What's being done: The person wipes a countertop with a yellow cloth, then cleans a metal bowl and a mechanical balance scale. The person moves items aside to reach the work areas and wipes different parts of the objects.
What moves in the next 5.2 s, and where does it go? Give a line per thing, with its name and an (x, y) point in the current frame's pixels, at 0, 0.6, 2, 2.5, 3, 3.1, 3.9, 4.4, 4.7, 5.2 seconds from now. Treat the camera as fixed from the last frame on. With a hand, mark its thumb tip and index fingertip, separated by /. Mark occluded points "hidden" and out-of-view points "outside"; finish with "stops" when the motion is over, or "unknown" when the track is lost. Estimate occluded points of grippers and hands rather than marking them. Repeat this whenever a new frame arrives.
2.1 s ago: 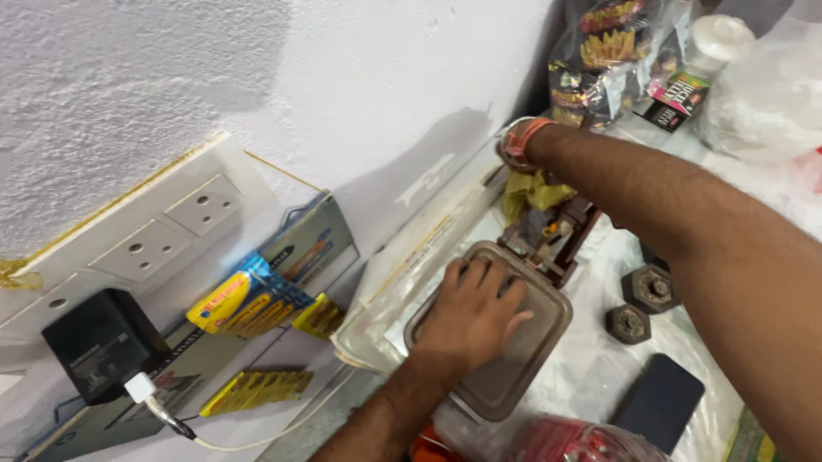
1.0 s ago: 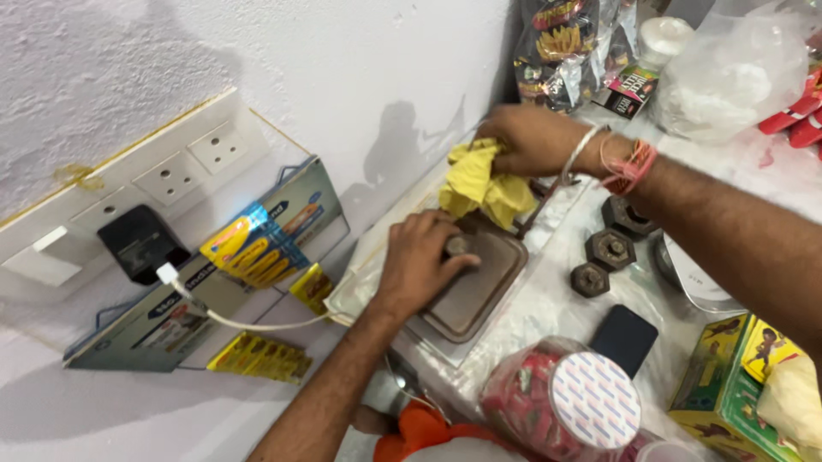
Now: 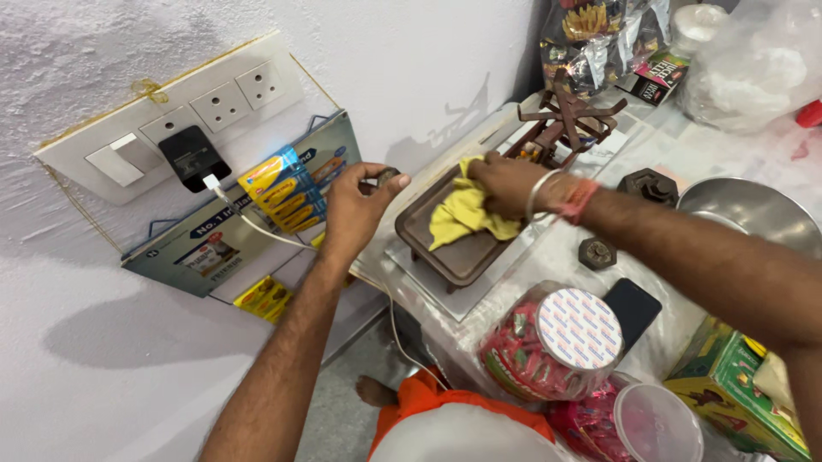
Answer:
yellow cloth: (467, 210) (427, 208) (448, 215) (466, 284) (540, 221) (533, 233) (504, 237) (458, 285) (460, 287) (479, 263)
small hexagonal metal weight: (387, 177) (386, 178) (388, 185) (382, 194) (392, 206) hidden hidden hidden hidden hidden
left hand: (405, 178)/(390, 174) (402, 180)/(390, 177) (408, 191)/(391, 185) (403, 196)/(383, 197) (415, 209)/(397, 216) (414, 207)/(397, 216) (406, 198)/(391, 207) stops
right hand: (486, 209)/(469, 180) (444, 203)/(414, 181) (453, 197)/(441, 172) (477, 283)/(444, 265) (554, 215)/(554, 184) (545, 221)/(555, 191) (514, 252)/(506, 229) (504, 288)/(470, 268) (513, 278)/(468, 274) (510, 261)/(488, 255)

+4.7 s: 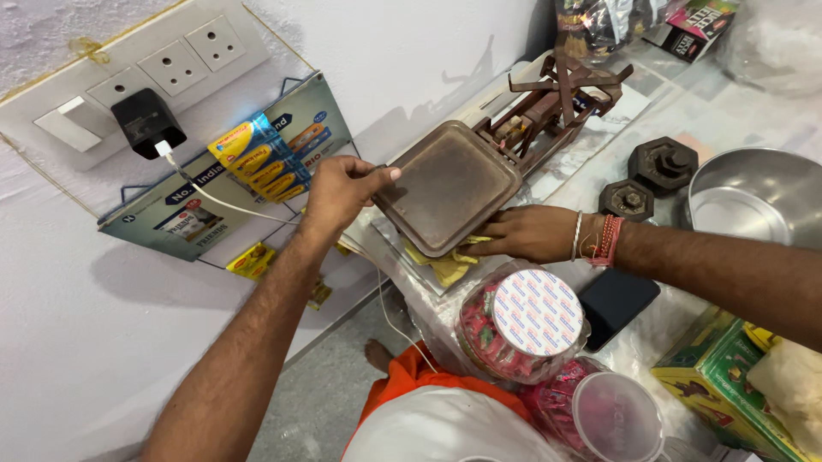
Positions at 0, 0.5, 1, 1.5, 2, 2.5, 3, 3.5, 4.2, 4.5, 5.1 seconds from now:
yellow cloth: (450, 263) (476, 240) (553, 107) (423, 117) (428, 160) (399, 189) (418, 176) (357, 141) (379, 83) (387, 65) (426, 100)
small hexagonal metal weight: hidden hidden hidden (381, 194) (395, 190) (408, 188) (412, 192) (407, 202) hidden hidden (380, 81)
left hand: (395, 174)/(382, 183) (393, 169)/(380, 179) (396, 179)/(387, 186) (410, 193)/(395, 195) (406, 185)/(394, 190) (419, 184)/(407, 190) (426, 193)/(410, 192) (423, 210)/(401, 194) (380, 99)/(349, 67) (377, 122)/(328, 73) (418, 100)/(418, 64)
right hand: (507, 257)/(459, 251) (508, 239)/(486, 231) (573, 130)/(570, 112) (446, 104)/(440, 108) (459, 132)/(463, 129) (432, 157)/(428, 161) (454, 140)/(447, 148) (373, 107)/(355, 112) (387, 53)/(380, 56) outside (452, 60)/(431, 7)

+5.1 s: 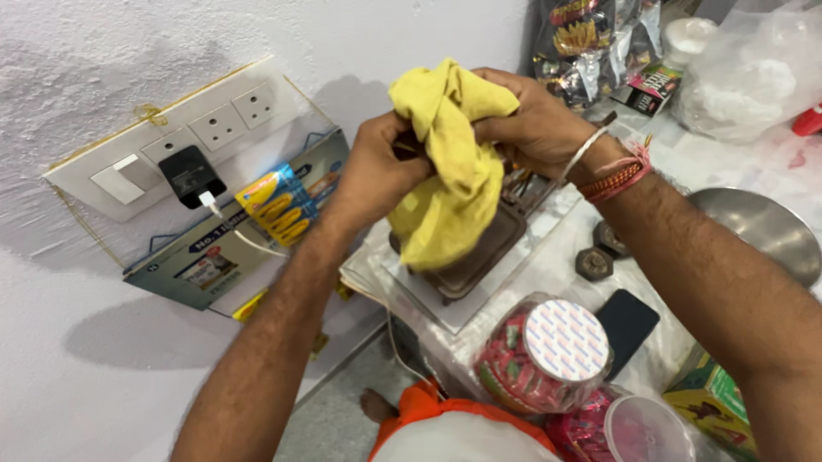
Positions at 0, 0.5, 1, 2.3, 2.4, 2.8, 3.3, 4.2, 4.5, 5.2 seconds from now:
yellow cloth: (450, 160) (487, 209) (490, 213) (571, 217) (560, 220) (530, 204) (512, 241) (511, 252) (521, 247) (537, 212)
small hexagonal metal weight: (407, 145) (420, 198) (432, 222) (452, 219) stops
brown mechanical balance scale: (516, 190) (516, 190) (516, 190) (516, 190) (516, 190) (516, 190) (503, 175) (485, 196) (504, 182) (493, 126)
left hand: (443, 161)/(442, 131) (428, 216)/(423, 180) (440, 236)/(433, 195) (547, 245)/(539, 221) (555, 248)/(545, 226) (558, 242)/(553, 249) (522, 268)/(506, 273) (440, 274)/(441, 266) (436, 241)/(439, 239) (394, 214)/(410, 205)
right hand: (474, 129)/(453, 87) (497, 216)/(473, 172) (509, 218)/(484, 200) (581, 198)/(571, 206) (571, 199)/(561, 212) (532, 187)/(514, 203) (522, 188)/(498, 197) (512, 201)/(499, 220) (529, 197)/(509, 212) (535, 130)/(513, 156)

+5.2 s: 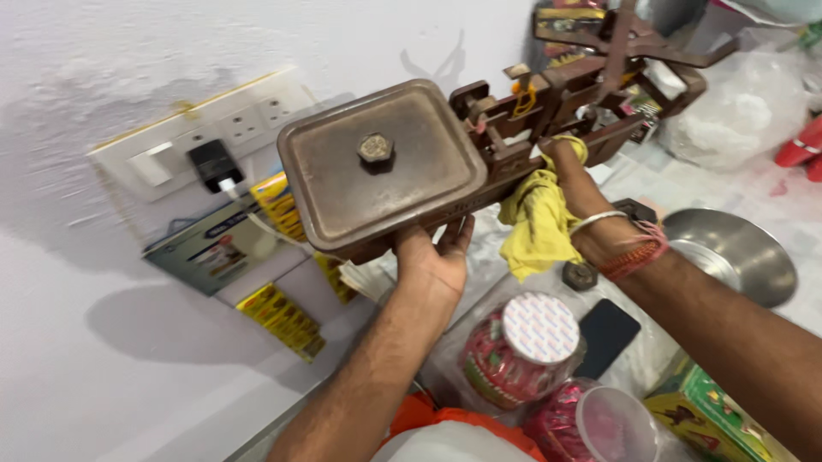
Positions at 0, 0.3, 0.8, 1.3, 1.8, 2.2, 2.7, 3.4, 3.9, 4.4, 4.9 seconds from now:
yellow cloth: (539, 218) (496, 258) (287, 405) (257, 431) (285, 422) (345, 349) (318, 306) (205, 453) (343, 368) (357, 371) (494, 216)
brown mechanical balance scale: (507, 128) (410, 154) (57, 357) (98, 400) (153, 356) (173, 347) (159, 370) (191, 367) (151, 411) (172, 378) (160, 370)
left hand: (407, 206)/(422, 201) (331, 242)/(357, 230) (111, 403)/(135, 377) (132, 419)/(141, 418) (159, 378)/(185, 363) (125, 399)/(162, 386) (148, 410)/(169, 408) (171, 409)/(199, 403) (121, 446)/(148, 451) (146, 402)/(177, 395) (141, 402)/(154, 397)
right hand: (544, 142)/(522, 165) (488, 160)/(457, 191) (266, 296)/(264, 315) (240, 346)/(241, 355) (272, 339)/(268, 348) (374, 300)/(350, 294) (347, 288)/(323, 299) (285, 369)/(256, 370) (358, 331)/(335, 330) (391, 329)/(375, 321) (516, 155)/(514, 140)

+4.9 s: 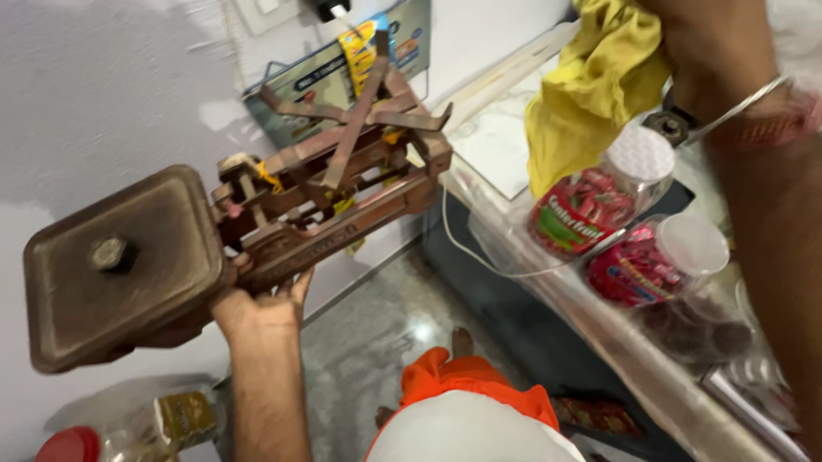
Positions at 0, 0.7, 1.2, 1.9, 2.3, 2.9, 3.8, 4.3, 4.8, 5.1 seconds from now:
yellow cloth: (595, 90) (618, 78) (542, 90) (536, 88) (506, 100) (499, 82) (465, 85) (508, 48) (419, 103) (507, 36)
brown mechanical balance scale: (263, 216) (270, 217) (272, 226) (296, 205) (294, 204) (270, 231) (289, 230) stops
left hand: (232, 252)/(241, 250) (265, 252)/(276, 230) (275, 256)/(288, 234) (268, 238)/(291, 231) (274, 237)/(293, 230) (267, 278)/(278, 259) (270, 258)/(274, 247) (259, 259)/(275, 251) (253, 257)/(272, 248) (244, 258)/(260, 253)
right hand: (643, 14)/outside (604, 88)/(614, 60) (535, 122)/(531, 99) (537, 100)/(538, 79) (517, 101)/(503, 83) (497, 96)/(505, 87) (475, 105)/(475, 99) (507, 61)/(507, 51) (432, 105)/(430, 111) (508, 50)/(516, 28)

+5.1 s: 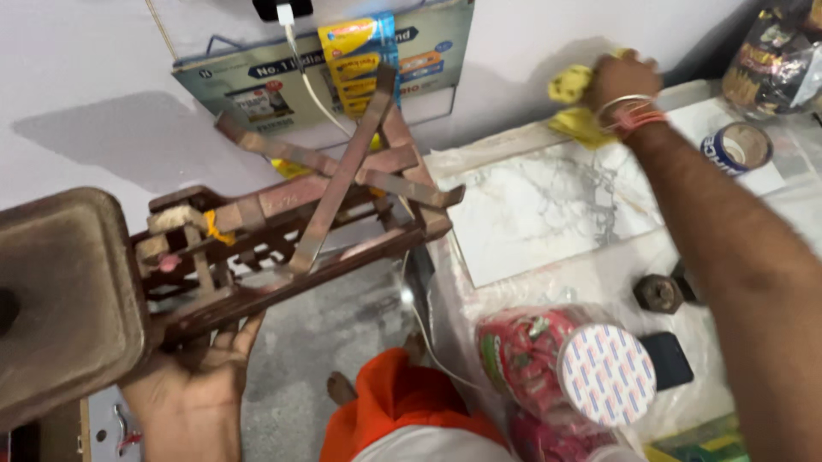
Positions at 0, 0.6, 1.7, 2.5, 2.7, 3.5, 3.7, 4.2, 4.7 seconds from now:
yellow cloth: (578, 103) (541, 203) (594, 198) (467, 407) stops
brown mechanical balance scale: (212, 261) (256, 236) (324, 218) (501, 159) (563, 154) (596, 210) (581, 216) (575, 214) (581, 206)
left hand: (125, 303)/(169, 284) (156, 283)/(210, 265) (231, 280)/(248, 266) (377, 190)/(400, 190) (438, 161)/(461, 167) (493, 209)/(510, 214) (494, 213)/(509, 219) (495, 213)/(506, 223) (547, 260)/(541, 268)
right hand: (580, 108)/(599, 85) (561, 176)/(553, 151) (513, 218)/(514, 186) (579, 318)/(557, 239) (720, 268)/(604, 226) (663, 247)/(611, 241) (654, 248)/(608, 242) (633, 246)/(591, 244) (641, 238)/(602, 239)

